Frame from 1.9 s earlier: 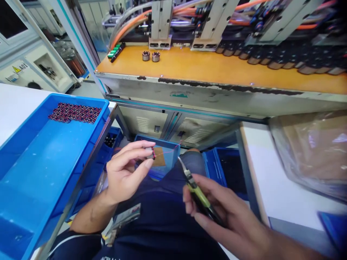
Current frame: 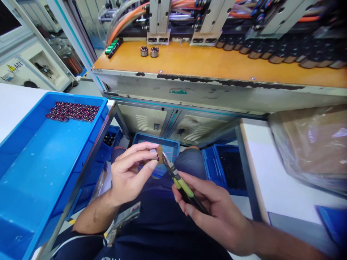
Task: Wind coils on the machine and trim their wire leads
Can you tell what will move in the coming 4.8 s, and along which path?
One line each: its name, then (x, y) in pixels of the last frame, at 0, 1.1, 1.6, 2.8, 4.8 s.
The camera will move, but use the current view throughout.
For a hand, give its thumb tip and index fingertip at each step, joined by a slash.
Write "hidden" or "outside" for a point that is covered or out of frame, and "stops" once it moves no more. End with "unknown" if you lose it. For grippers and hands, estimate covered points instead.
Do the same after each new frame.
green and black wire cutters: (182, 183) (183, 179) (191, 188) (186, 185) (200, 55)
small wound stator coil: (154, 154) (150, 155) (154, 163) (154, 162) (59, 121)
left hand: (155, 163)/(159, 156) (152, 164)/(151, 150) (153, 173)/(143, 161) (152, 172)/(144, 155) (71, 117)/(60, 112)
right hand: (184, 202)/(170, 171) (183, 198)/(173, 169) (199, 210)/(186, 177) (191, 200)/(172, 172) unknown

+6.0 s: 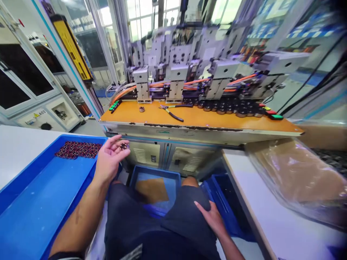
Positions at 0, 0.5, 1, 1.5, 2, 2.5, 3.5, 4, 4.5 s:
small wound stator coil: (124, 146) (151, 189) (149, 192) (148, 195) (152, 197) (155, 204) (160, 209) (160, 213) (157, 215)
left hand: (130, 150)/(121, 136) (152, 199)/(139, 171) (150, 202)/(138, 175) (154, 205)/(139, 175) (152, 208)/(153, 193) (156, 214)/(157, 197) (159, 221)/(162, 199) (160, 227)/(161, 205) (159, 237)/(159, 203)
right hand: (198, 200)/(203, 201) (169, 195)/(161, 191) (157, 214)/(160, 203) (157, 198)/(160, 201) (162, 199)/(164, 204) (162, 200)/(171, 209) (164, 196)/(172, 204) (166, 205)/(169, 216) (163, 210)/(167, 219)

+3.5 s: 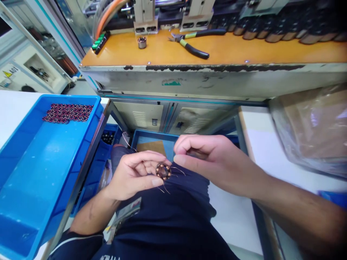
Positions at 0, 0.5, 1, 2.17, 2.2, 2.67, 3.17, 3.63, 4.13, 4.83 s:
small wound stator coil: (163, 171) (163, 175) (160, 177) (160, 173) (160, 173) (162, 163) (164, 174) (163, 164) (160, 161) (162, 160)
left hand: (163, 184)/(167, 161) (164, 190)/(167, 168) (164, 201)/(165, 166) (165, 193)/(167, 165) (165, 192)/(167, 164) (159, 174)/(164, 157) (156, 178)/(167, 161) (154, 185)/(146, 163) (158, 185)/(155, 165) (162, 182)/(145, 166)
right hand: (171, 158)/(180, 166) (172, 167)/(177, 179) (170, 174)/(174, 183) (174, 173)/(169, 175) (174, 172)/(169, 174) (174, 164)/(171, 170) (173, 175)/(172, 180) (176, 162)/(174, 166) (178, 166)/(177, 165) (181, 157)/(178, 163)

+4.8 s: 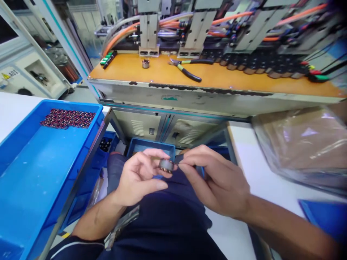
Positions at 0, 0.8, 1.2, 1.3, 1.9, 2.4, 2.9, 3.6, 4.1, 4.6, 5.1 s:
green and black wire cutters: (186, 67) (186, 67) (186, 67) (186, 67) (186, 67) (186, 67) (186, 67) (183, 65) (186, 163) (173, 178) (174, 179)
small wound stator coil: (166, 166) (168, 165) (168, 163) (169, 163) (172, 165) (170, 165) (165, 165) (140, 153) (141, 148) (148, 153) (149, 154)
left hand: (166, 187)/(150, 172) (173, 174)/(154, 169) (171, 177)/(164, 162) (172, 177)/(166, 163) (177, 179)/(176, 156) (172, 174)/(173, 161) (164, 173)/(171, 165) (140, 164)/(143, 156) (141, 157)/(144, 149) (148, 162)/(152, 154) (149, 163)/(153, 155)
right hand: (183, 164)/(181, 170) (185, 162)/(184, 169) (170, 172)/(171, 175) (170, 173)/(164, 169) (178, 170)/(175, 168) (180, 168)/(178, 173) (182, 165)/(175, 166) (175, 76)/(185, 71) (185, 175)/(179, 156) (177, 197)/(166, 165) (175, 193)/(164, 167)

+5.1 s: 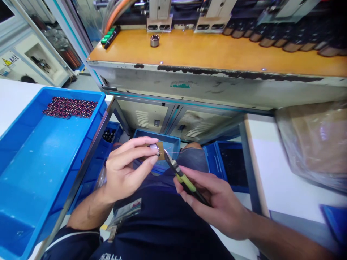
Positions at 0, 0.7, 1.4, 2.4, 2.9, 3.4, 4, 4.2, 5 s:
green and black wire cutters: (184, 180) (187, 180) (181, 180) (200, 72) (205, 43) stops
small wound stator coil: (155, 150) (156, 154) (154, 156) (71, 158) (67, 126) (62, 123) hidden hidden hidden
small wound stator coil: (155, 41) (155, 41) (155, 41) (155, 41) (155, 41) (155, 41) (144, 31) (149, 39) (159, 159)
left hand: (155, 160)/(160, 153) (156, 166)/(141, 156) (153, 168)/(140, 151) (67, 155)/(76, 150) (70, 122)/(68, 122) (71, 116)/(62, 112) (155, 37)/(141, 9) (158, 42)/(141, 5) (167, 173)/(158, 137)
right hand: (183, 194)/(172, 167) (194, 204)/(182, 167) (188, 200)/(173, 166) unknown

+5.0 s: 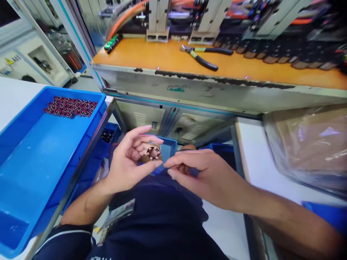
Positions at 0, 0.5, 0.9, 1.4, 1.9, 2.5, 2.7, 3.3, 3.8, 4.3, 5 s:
small wound stator coil: (154, 152) (159, 158) (159, 160) (159, 159) (163, 169) (167, 175) (164, 173) (164, 176) (163, 175) stops
left hand: (161, 164)/(153, 130) (162, 168)/(152, 136) (161, 171)/(148, 135) (161, 174)/(165, 152) (166, 180)/(169, 164) (167, 187)/(173, 167) (165, 185)/(171, 165) (167, 191)/(173, 169) (167, 196)/(171, 163) (164, 201)/(167, 171) (163, 197)/(169, 170)
right hand: (170, 169)/(166, 174) (167, 169)/(172, 164) (169, 163)/(170, 164) (173, 160)/(175, 167) (178, 157)/(185, 169) (170, 169)/(170, 160) (164, 159)/(172, 165) (175, 172)/(179, 184) (175, 173)/(178, 184) (180, 184)/(177, 183) (174, 178)/(170, 180)

